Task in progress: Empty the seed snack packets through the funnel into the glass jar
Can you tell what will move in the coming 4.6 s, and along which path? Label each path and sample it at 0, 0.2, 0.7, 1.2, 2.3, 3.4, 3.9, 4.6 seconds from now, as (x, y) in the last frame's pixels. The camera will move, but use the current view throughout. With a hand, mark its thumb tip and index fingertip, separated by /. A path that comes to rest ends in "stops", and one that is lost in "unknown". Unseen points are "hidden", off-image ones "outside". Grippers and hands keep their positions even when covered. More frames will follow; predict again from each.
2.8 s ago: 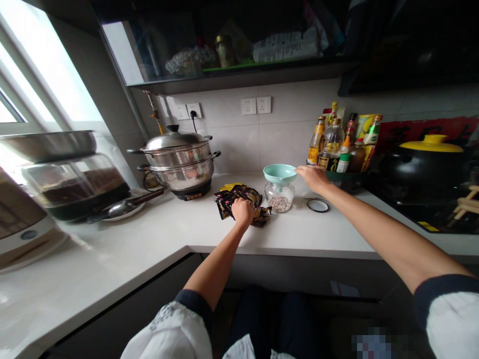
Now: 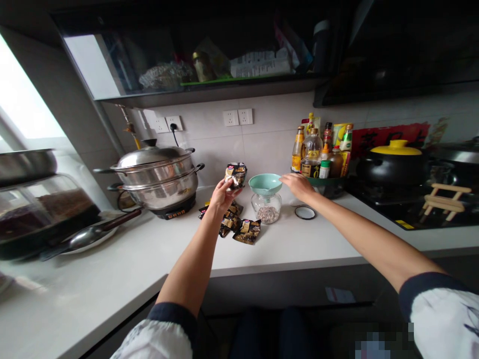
black and gold seed snack packet: (235, 177) (240, 174) (249, 172) (253, 173) (254, 174) stops
left hand: (233, 180)/(230, 179) (237, 177)/(234, 174) (248, 174)/(238, 170) (251, 176)/(243, 168) (254, 179)/(248, 170) (256, 180)/(254, 171) (252, 179)/(255, 169) (255, 176)/(252, 174)

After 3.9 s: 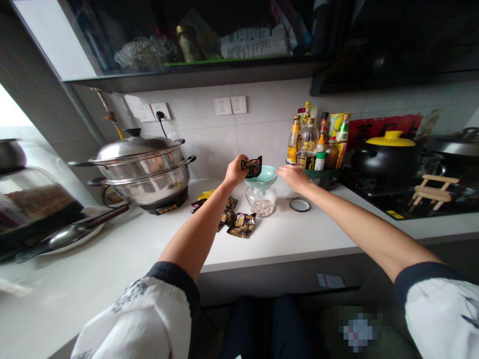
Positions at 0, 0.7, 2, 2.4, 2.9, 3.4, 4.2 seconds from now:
left hand: (246, 172)/(249, 161) (249, 169)/(246, 167) (252, 167)/(249, 167) (252, 165)/(250, 159) (256, 168)/(251, 167) stops

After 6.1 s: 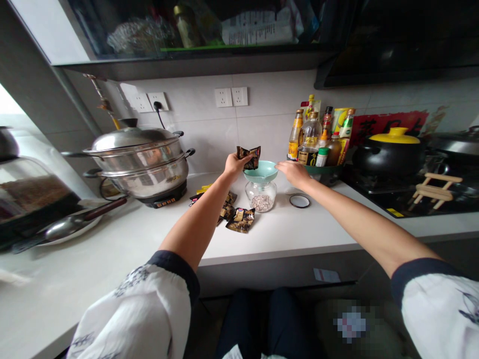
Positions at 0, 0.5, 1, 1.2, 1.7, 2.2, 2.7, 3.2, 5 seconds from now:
left hand: (255, 155)/(251, 156) (259, 162)/(253, 157) (256, 162)/(252, 159) (255, 167)/(251, 159) (256, 166)/(249, 162) (253, 162)/(250, 162) (256, 167)/(250, 163) (256, 167)/(252, 163) (260, 165)/(253, 161)

